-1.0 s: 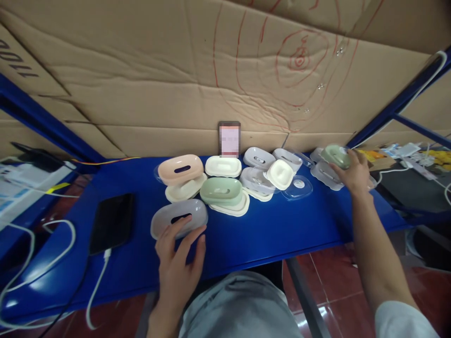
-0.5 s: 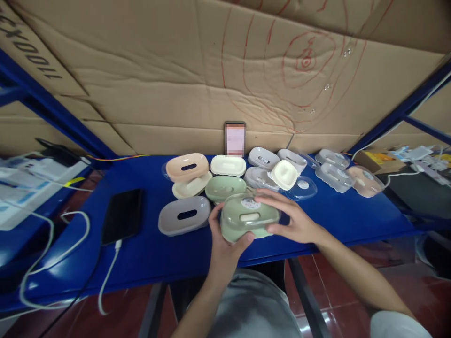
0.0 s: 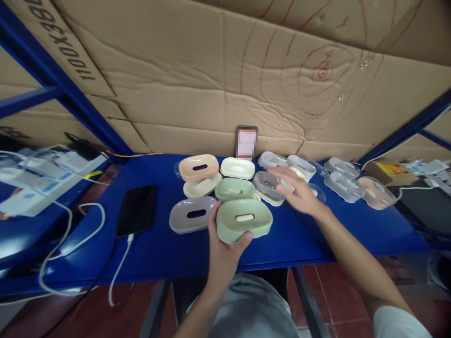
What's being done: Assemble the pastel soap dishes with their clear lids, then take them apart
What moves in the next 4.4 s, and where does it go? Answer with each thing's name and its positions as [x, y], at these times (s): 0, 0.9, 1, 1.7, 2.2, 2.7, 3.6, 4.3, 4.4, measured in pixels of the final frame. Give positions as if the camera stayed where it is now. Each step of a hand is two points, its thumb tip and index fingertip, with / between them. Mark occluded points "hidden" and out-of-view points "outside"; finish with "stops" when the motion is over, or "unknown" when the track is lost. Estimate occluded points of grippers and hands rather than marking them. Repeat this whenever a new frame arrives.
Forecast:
green soap dish: [244, 219] [242, 169] stops
gray soap dish: [344, 187] [344, 187] [336, 179] [285, 243] [244, 234] [214, 185] [222, 153] stops
clear soap dish lid: [345, 183] [345, 183] [337, 176] [288, 237] [293, 161] hidden hidden hidden hidden
cream soap dish base: hidden hidden hidden hidden hidden [205, 220] [208, 179] [200, 181] [200, 181]
pink soap dish: [376, 193] [376, 193] [376, 193] [376, 193] [376, 193] [376, 193] [376, 193] [365, 200] [359, 205]
clear soap dish lid: [377, 190] [377, 190] [377, 190] [377, 190] [377, 190] [377, 190] [377, 190] [366, 196] [360, 202]
left hand: [251, 230]/[221, 203] [200, 202]/[184, 188] [199, 204]/[183, 189] [296, 267]/[264, 217] [252, 244]/[219, 212] [214, 226]/[171, 205] [199, 209]/[180, 189] [192, 204]/[182, 189] [191, 206]/[180, 191]
right hand: [274, 189]/[266, 171] [309, 168]/[306, 158] [332, 174]/[334, 166] [299, 267]/[293, 229] [285, 163]/[281, 154] [227, 193]/[219, 188] [219, 191]/[215, 187] [361, 203]/[368, 189] [359, 212]/[367, 198]

